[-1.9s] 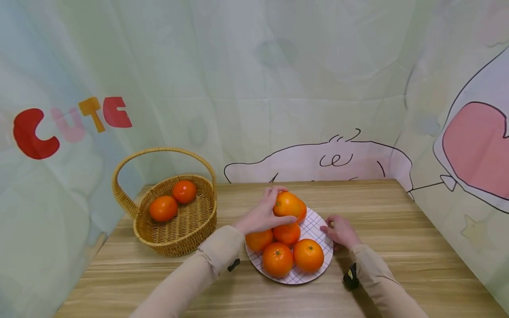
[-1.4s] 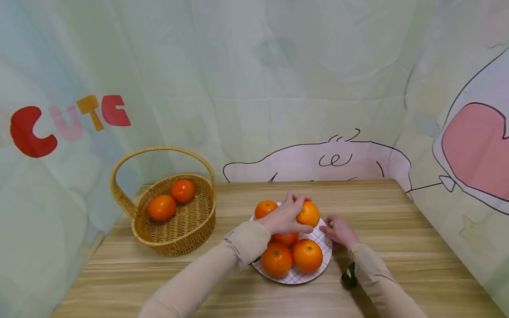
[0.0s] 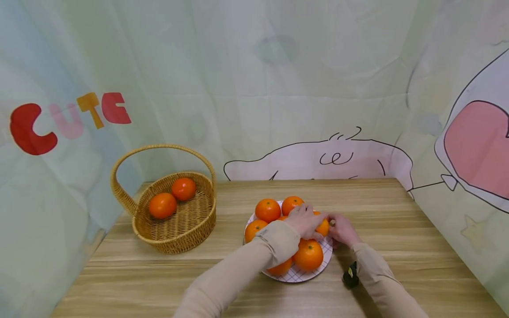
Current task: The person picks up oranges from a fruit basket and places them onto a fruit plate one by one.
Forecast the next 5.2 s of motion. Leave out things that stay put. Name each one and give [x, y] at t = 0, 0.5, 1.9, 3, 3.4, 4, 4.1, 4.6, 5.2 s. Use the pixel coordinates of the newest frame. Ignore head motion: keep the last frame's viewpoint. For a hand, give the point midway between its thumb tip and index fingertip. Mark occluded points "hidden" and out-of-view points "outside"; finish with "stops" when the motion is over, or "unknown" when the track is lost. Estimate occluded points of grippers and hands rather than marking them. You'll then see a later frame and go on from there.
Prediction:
left hand: [315, 225] [316, 227] [188, 198] [164, 192] [165, 196] [165, 199] [165, 199] [163, 209] [164, 207]

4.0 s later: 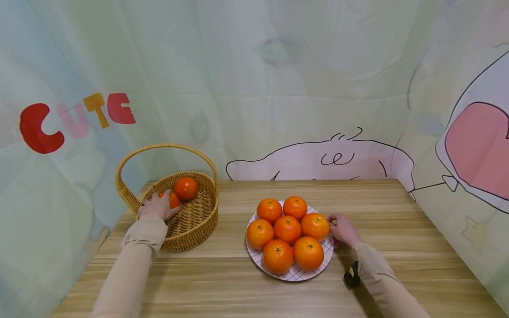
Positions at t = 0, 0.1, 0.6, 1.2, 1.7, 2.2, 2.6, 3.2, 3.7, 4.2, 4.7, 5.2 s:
reddish orange: [165, 203] [165, 203] [165, 211] [169, 211] [182, 203] [198, 205] [217, 201] [247, 196] [269, 196] [281, 200] [284, 201] [286, 202]
left hand: [168, 198] [168, 198] [166, 208] [168, 205] [182, 192] [198, 193] [217, 192] [245, 186] [265, 191] [276, 197] [279, 197] [281, 198]

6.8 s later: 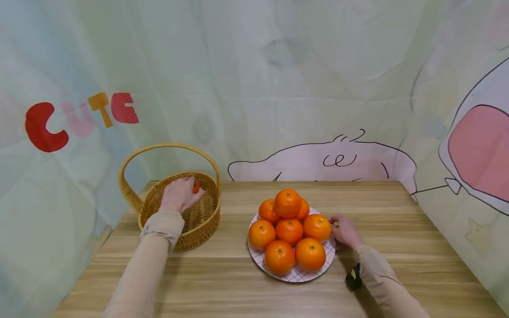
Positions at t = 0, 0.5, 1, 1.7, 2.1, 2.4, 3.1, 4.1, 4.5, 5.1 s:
reddish orange: [188, 188] [188, 188] [188, 188] [189, 190] [189, 203] [188, 209] [188, 205] [206, 205] [228, 210] [255, 218]
left hand: [190, 186] [186, 188] [187, 189] [188, 189] [188, 195] [187, 202] [189, 199] [204, 200] [224, 205] [250, 213]

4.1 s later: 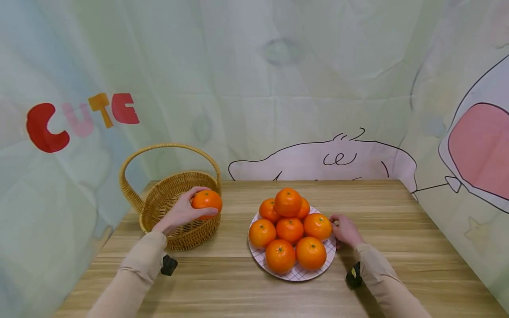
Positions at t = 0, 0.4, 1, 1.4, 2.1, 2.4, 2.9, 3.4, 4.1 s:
reddish orange: [207, 204] [229, 209] [256, 217] [269, 220] [287, 226] [289, 226] [293, 228] [295, 229] [296, 231]
left hand: [205, 199] [225, 204] [251, 213] [263, 216] [280, 220] [282, 220] [287, 223] [290, 223] [291, 226]

